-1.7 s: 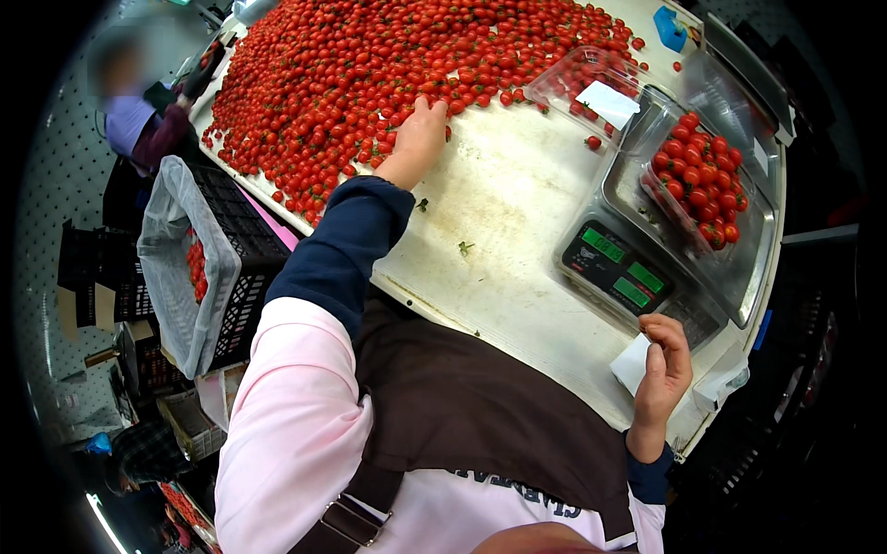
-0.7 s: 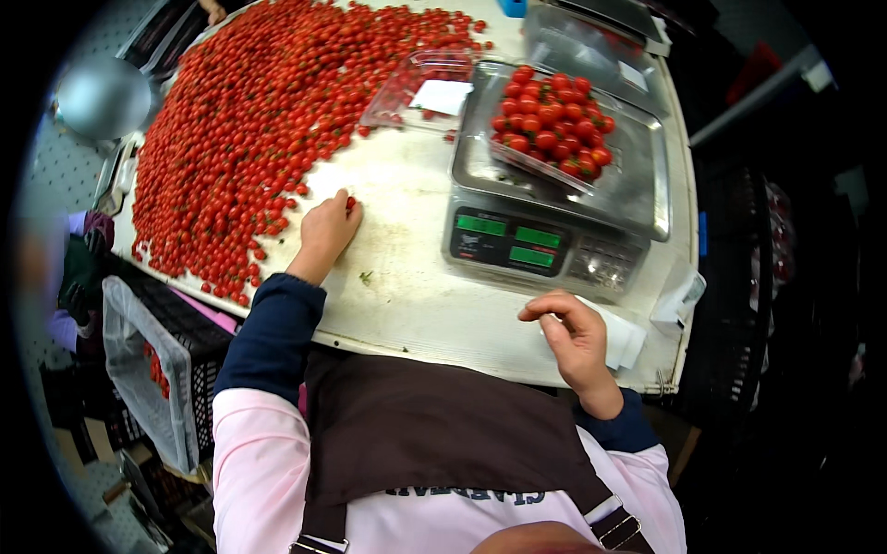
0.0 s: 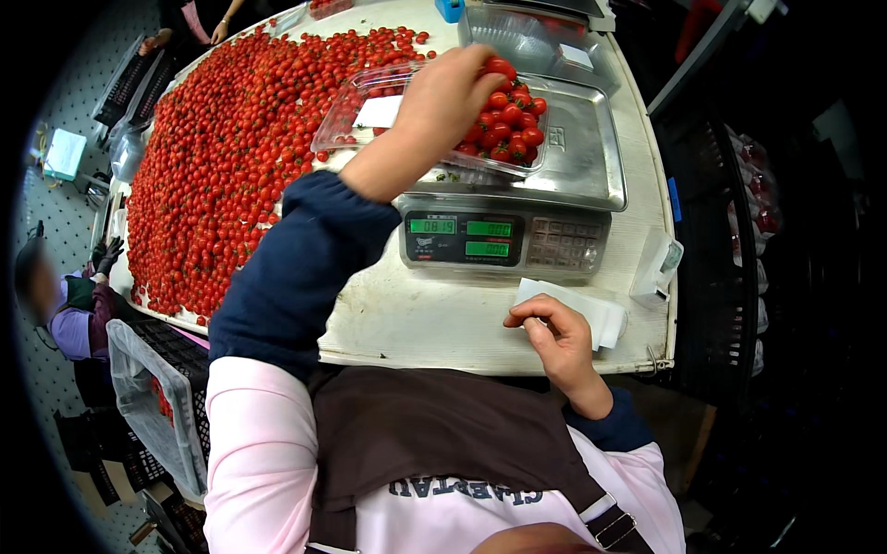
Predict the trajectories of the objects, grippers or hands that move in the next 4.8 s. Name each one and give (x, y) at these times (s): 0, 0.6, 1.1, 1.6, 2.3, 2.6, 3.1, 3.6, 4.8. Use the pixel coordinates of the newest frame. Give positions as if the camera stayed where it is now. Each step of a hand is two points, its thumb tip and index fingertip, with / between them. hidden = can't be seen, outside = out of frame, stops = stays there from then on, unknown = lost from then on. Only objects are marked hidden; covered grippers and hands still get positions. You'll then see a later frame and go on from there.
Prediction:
clear plastic clamshell box of cherry tomatoes: (496, 122) (496, 122) (496, 122) (496, 122) (477, 113) (485, 116) (486, 115) (498, 119) (490, 113)
left hand: (494, 78)/(486, 61) (424, 39)/(427, 47) (269, 226)/(275, 225) (286, 144)/(312, 157) (416, 85)/(395, 55) (465, 113)/(444, 67) (525, 184)/(527, 122) (469, 181)/(507, 130) (649, 277)/(648, 279)
right hand: (525, 324)/(513, 315) (557, 332)/(546, 323) unknown

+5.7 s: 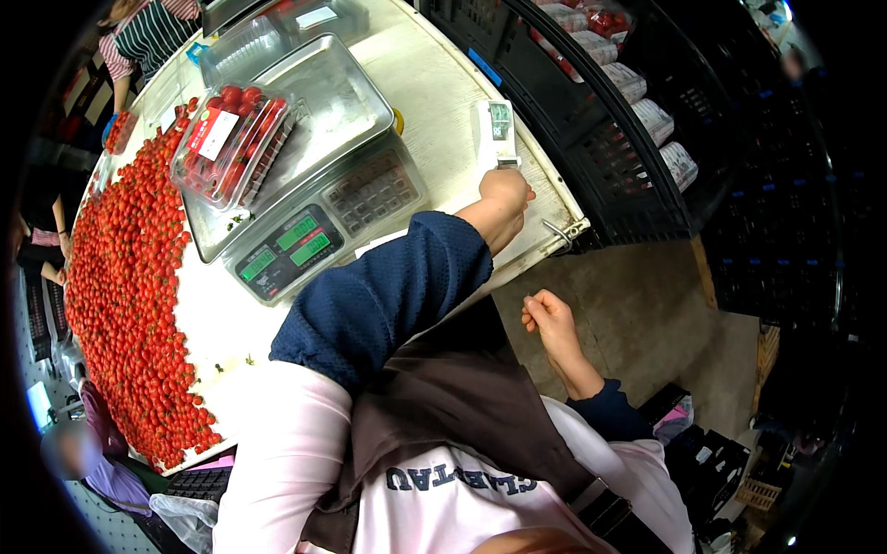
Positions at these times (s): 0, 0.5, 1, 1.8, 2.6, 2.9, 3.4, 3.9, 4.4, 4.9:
clear plastic clamshell box of cherry tomatoes: (233, 144) (233, 144) (245, 137) (215, 150) (189, 126) (209, 141) outside (682, 77) (631, 54) hidden
left hand: (507, 169)/(513, 174) (351, 87)/(353, 89) (225, 120)/(193, 115) (253, 163)/(224, 144) (184, 112)/(186, 119) (272, 175)/(227, 154) (255, 312)/(246, 297) (263, 331)/(260, 318) (248, 347)/(244, 331) (147, 283)/(145, 282)
right hand: (525, 299)/(524, 312) (485, 223)/(491, 240) (346, 186)/(360, 202) (342, 165)/(357, 180) (252, 75)/(275, 86) (235, 87)/(249, 96) outside (683, 74)/(681, 40) (658, 54)/(656, 45) (646, 27)/(644, 24)

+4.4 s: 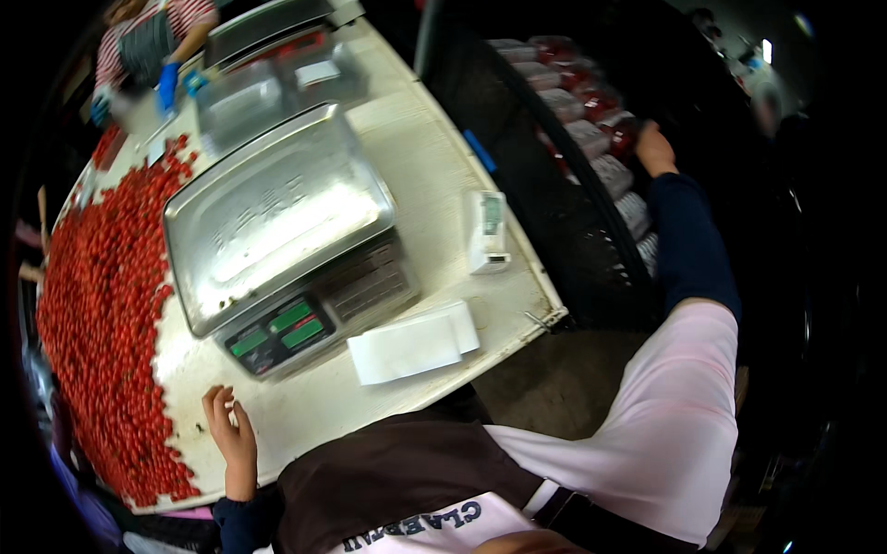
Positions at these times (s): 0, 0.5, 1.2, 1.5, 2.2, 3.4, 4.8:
orange-red cherry tomato: hidden hidden (112, 220) (116, 235) (137, 352) hidden hidden
bunch of loose cherry tomatoes: hidden hidden hidden hidden (109, 336) (142, 369) (191, 405)
left hand: (234, 408)/(230, 392) (127, 322)/(124, 321) (116, 221)/(109, 219) (118, 234)/(118, 223) (128, 360)/(138, 340) (144, 369)/(127, 372) (150, 425)/(133, 429)
right hand: (645, 135)/(644, 126) (636, 105)/(634, 101) (643, 136)/(645, 134) (642, 137)/(644, 134) (629, 122)/(631, 121) (139, 332)/(126, 307) (155, 283)/(150, 254)

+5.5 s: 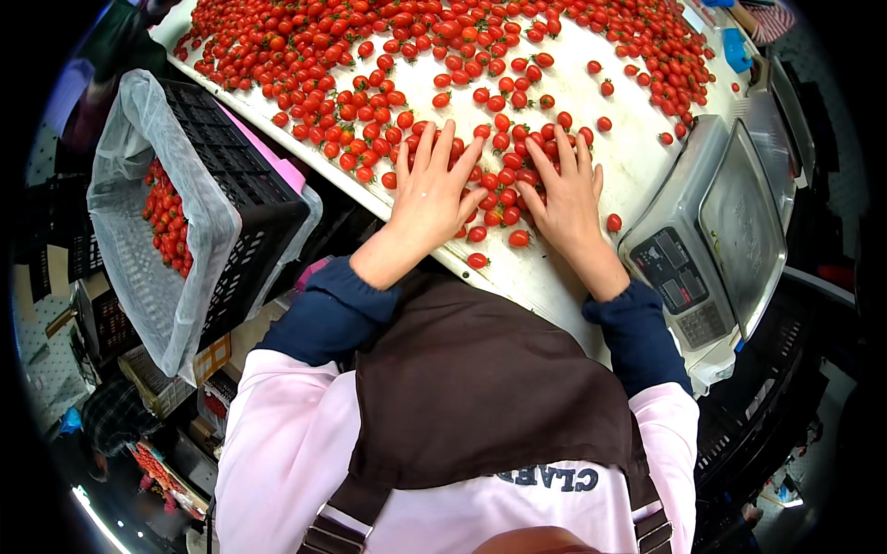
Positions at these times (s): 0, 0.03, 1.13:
left hand: (480, 189)/(479, 139) (479, 195)/(478, 145) (502, 105)/(502, 69)
right hand: (523, 185)/(530, 143) (524, 192)/(531, 150) (591, 209)/(599, 181)

